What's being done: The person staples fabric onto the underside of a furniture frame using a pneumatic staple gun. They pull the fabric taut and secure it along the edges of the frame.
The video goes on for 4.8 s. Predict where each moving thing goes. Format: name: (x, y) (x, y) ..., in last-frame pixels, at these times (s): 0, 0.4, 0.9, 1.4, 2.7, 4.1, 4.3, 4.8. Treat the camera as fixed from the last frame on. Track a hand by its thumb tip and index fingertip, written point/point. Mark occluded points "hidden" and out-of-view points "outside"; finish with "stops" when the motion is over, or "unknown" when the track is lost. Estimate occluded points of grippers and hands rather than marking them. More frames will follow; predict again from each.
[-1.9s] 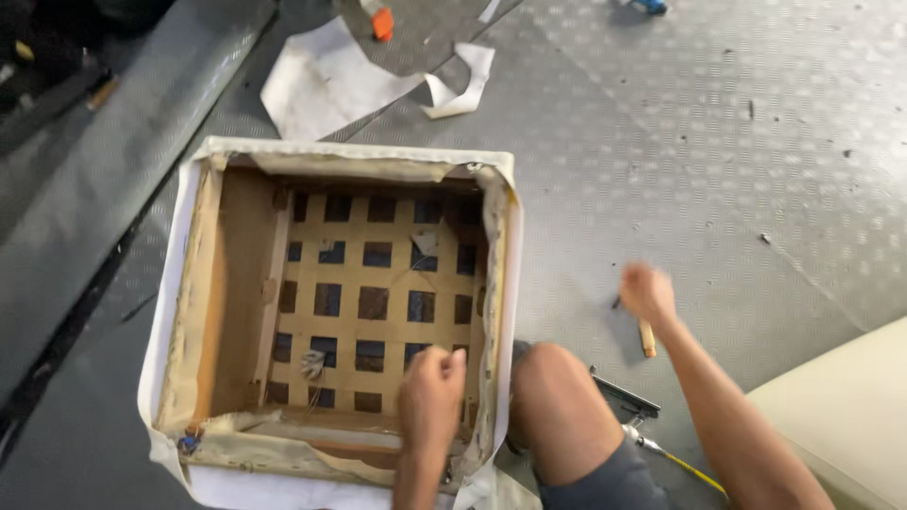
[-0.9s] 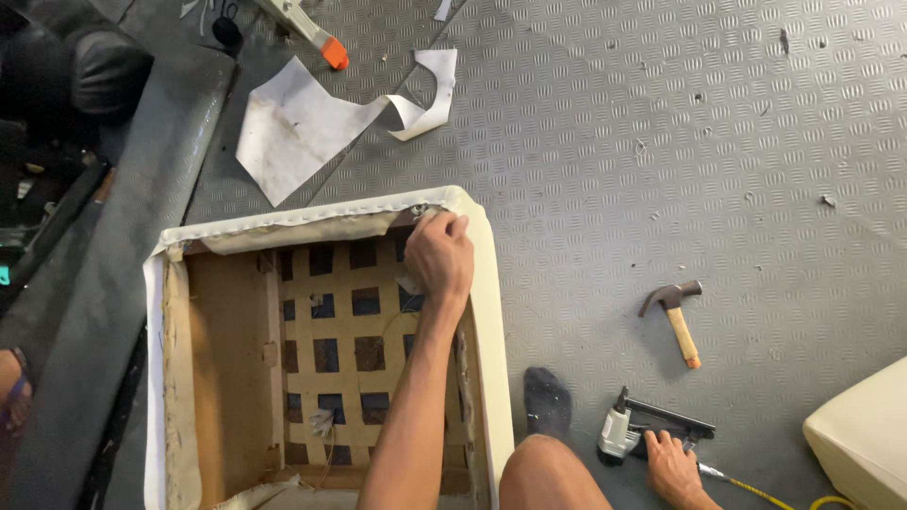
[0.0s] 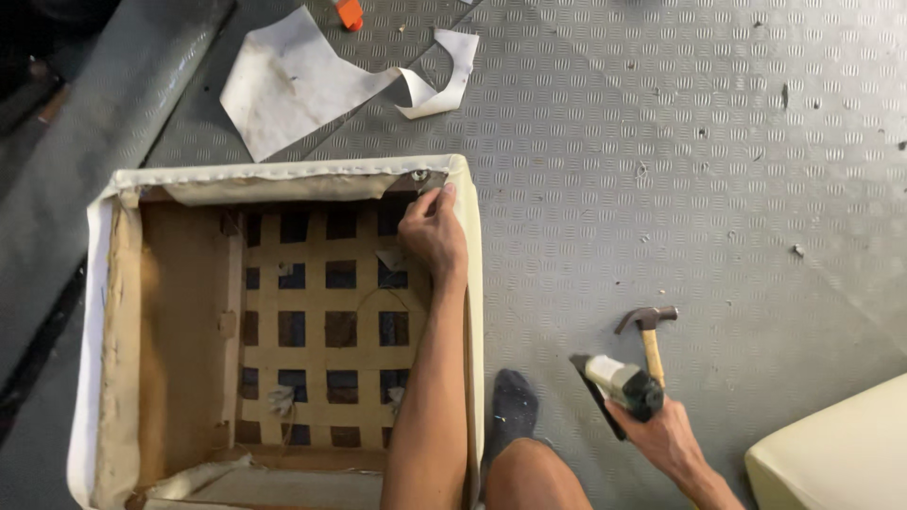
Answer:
wooden ottoman frame with cream fabric cover: (283, 344) (280, 357) (289, 357) (288, 357) (278, 363) (284, 364) (280, 365) (284, 355)
pneumatic staple gun with yellow hose: (621, 390) (590, 225) (527, 178) (519, 170) (522, 181) (510, 184) (506, 180) (540, 192)
left hand: (448, 187)/(440, 189) (461, 181)/(454, 184) (472, 184)/(469, 190) (475, 188)/(472, 193) (463, 189)/(461, 192) (496, 231)/(483, 235) (483, 224)/(478, 237) (478, 229)/(473, 256)
right hand: (614, 407)/(627, 391) (605, 253)/(604, 233) (560, 200)/(566, 189) (557, 185)/(547, 173) (560, 199)/(557, 187) (547, 200)/(530, 189) (545, 193)/(526, 181) (570, 215)/(564, 196)

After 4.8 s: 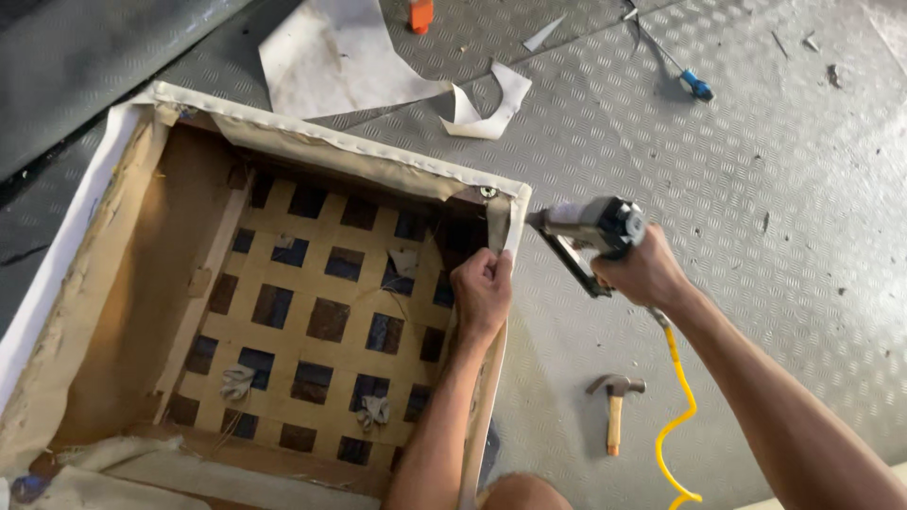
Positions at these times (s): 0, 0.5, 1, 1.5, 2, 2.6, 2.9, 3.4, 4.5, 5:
pneumatic staple gun with yellow hose: (595, 234) (586, 241) (593, 237) (587, 236) (582, 260) (583, 269) (581, 263) (581, 261) (582, 291) (582, 301)
left hand: (508, 252)/(496, 276) (508, 253)/(498, 279) (509, 254)/(497, 279) (507, 255)/(498, 281) (506, 256)/(499, 280) (506, 256)/(503, 282) (505, 256)/(500, 281) (527, 298)/(511, 300) (501, 293)/(494, 319) (499, 292)/(494, 316)
right hand: (597, 263)/(593, 244) (599, 270)/(598, 252) (598, 265)/(591, 239) (595, 265)/(584, 242) (593, 286)/(580, 263) (595, 294)/(583, 275) (594, 289)/(579, 271) (594, 293)/(577, 271) (593, 320)/(584, 300) (590, 327)/(588, 311)

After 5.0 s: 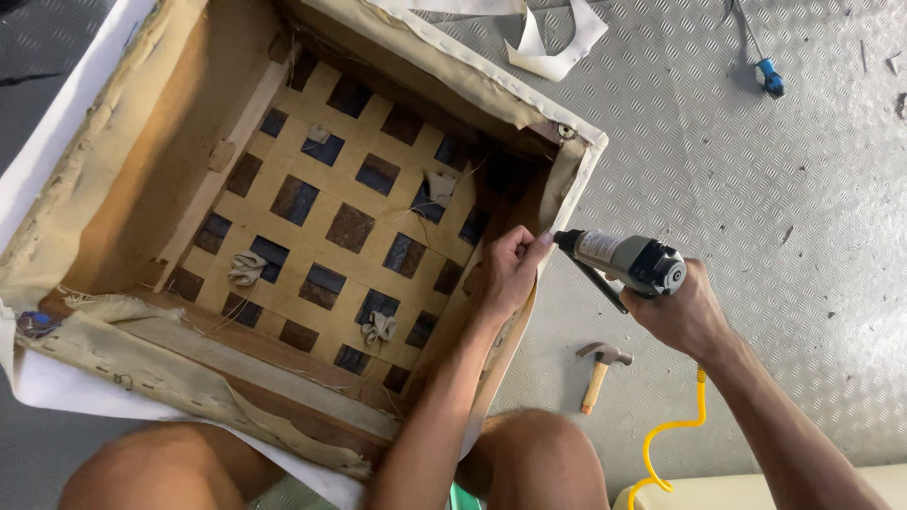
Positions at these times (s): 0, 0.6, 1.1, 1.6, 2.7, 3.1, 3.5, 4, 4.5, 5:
wooden ottoman frame with cream fabric cover: (303, 215) (303, 213) (304, 212) (302, 213) (304, 229) (310, 233) (321, 213) (401, 232) (375, 211) (345, 205)
pneumatic staple gun with yellow hose: (626, 264) (620, 259) (614, 262) (606, 284) (625, 308) (677, 353) (634, 296) (659, 300) (646, 316) (593, 365)
left hand: (548, 236)/(536, 259) (557, 293)/(532, 287) (531, 278)/(513, 297) (533, 277)/(515, 295) (531, 310)/(506, 316) (445, 429)/(444, 433) (433, 431)/(416, 411) (502, 365)/(474, 366) (507, 356)/(483, 361) (497, 375)/(467, 365)
right hand: (629, 291)/(629, 275) (625, 291)/(610, 271) (623, 294)/(618, 273) (613, 315)/(616, 299) (613, 341)/(605, 309) (658, 385)/(654, 352) (643, 335)/(644, 322) (659, 334)/(659, 319) (652, 346)/(649, 338) (608, 404)/(613, 392)

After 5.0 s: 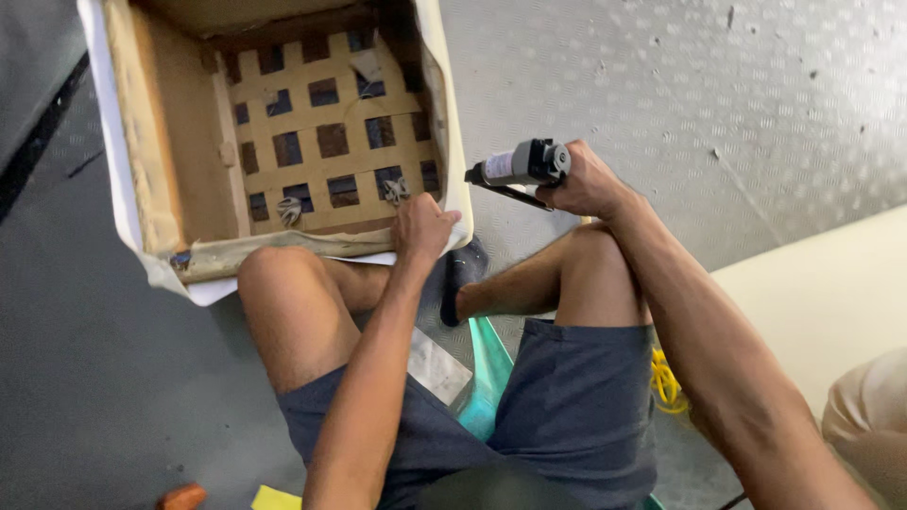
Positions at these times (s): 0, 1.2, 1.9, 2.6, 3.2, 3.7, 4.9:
wooden ottoman frame with cream fabric cover: (286, 120) (293, 158) (287, 132) (286, 117) (287, 114) (290, 126) (300, 142)
pneumatic staple gun with yellow hose: (522, 169) (502, 205) (529, 171) (559, 142) (543, 100) (533, 112) (525, 123)
left hand: (460, 214)/(437, 218) (457, 224)/(446, 215) (477, 177)/(456, 180) (482, 126)/(474, 128) (462, 117)/(456, 142) (469, 131)/(457, 158) (484, 139)/(472, 165)
right hand: (546, 193)/(548, 183) (528, 219)/(533, 210) (553, 192)/(556, 179) (575, 156)/(581, 152) (555, 118)/(561, 116) (546, 135)/(550, 130) (540, 144)/(540, 133)

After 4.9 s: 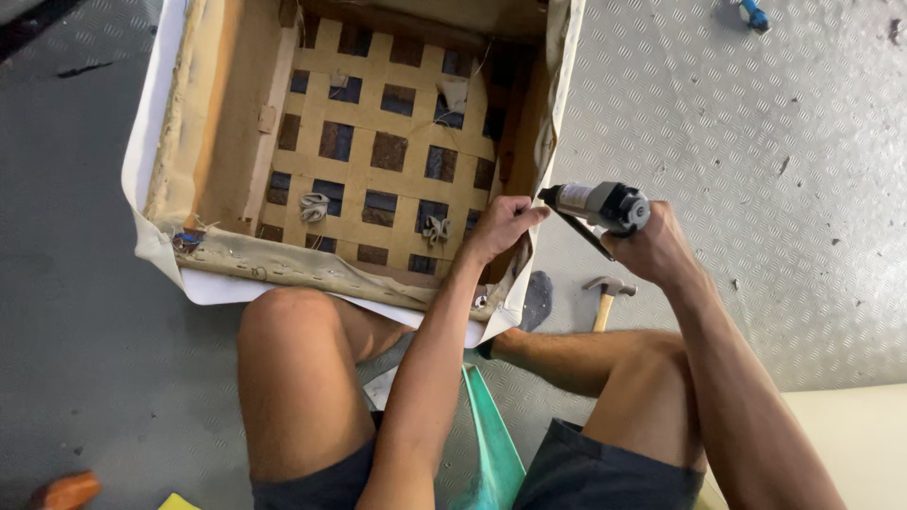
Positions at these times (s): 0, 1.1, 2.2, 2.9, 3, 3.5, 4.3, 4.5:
pneumatic staple gun with yellow hose: (599, 208) (604, 222) (595, 232) (590, 239) (590, 239) (591, 239) (586, 254) (592, 252)
left hand: (552, 207)/(527, 227) (536, 240)/(521, 240) (536, 238)/(521, 251) (536, 240)/(522, 253) (535, 242)/(520, 253) (529, 246)/(516, 253) (525, 246)/(518, 253) (521, 243)/(513, 250)
right hand: (608, 235)/(610, 223) (615, 249)/(621, 239) (609, 255)/(612, 246) (607, 260)/(611, 252) (607, 259)/(611, 252) (607, 263)/(612, 256) (604, 276)/(601, 261) (605, 277)/(607, 262)

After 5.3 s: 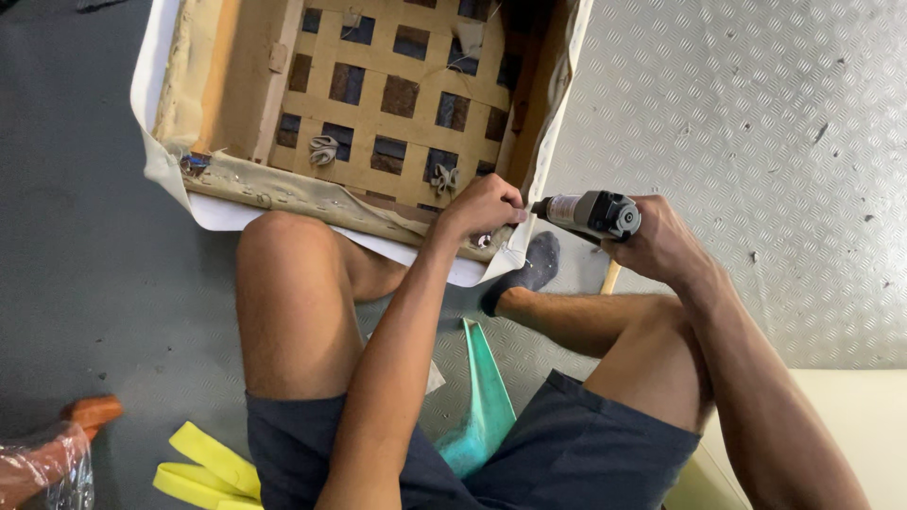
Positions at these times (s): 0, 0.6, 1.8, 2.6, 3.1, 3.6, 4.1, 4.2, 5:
wooden ottoman frame with cream fabric cover: (366, 88) (362, 91) (370, 96) (367, 69) stops
pneumatic staple gun with yellow hose: (592, 217) (581, 225) (585, 236) (642, 165) (662, 90) (648, 82) (626, 90) (623, 90) (624, 101)
left hand: (524, 217)/(520, 215) (522, 217)/(521, 213) (466, 168)/(454, 163) (562, 114)/(544, 108) (547, 93)/(525, 114) (563, 104)/(540, 118) (560, 108)/(537, 122) stops
right hand: (608, 243)/(611, 229) (602, 250)/(611, 240) (603, 262)/(611, 253) (650, 195)/(657, 194) (664, 133)/(670, 129) (664, 116)/(667, 104) (643, 122)/(644, 116) (642, 123)/(642, 117) (643, 134)/(640, 124)

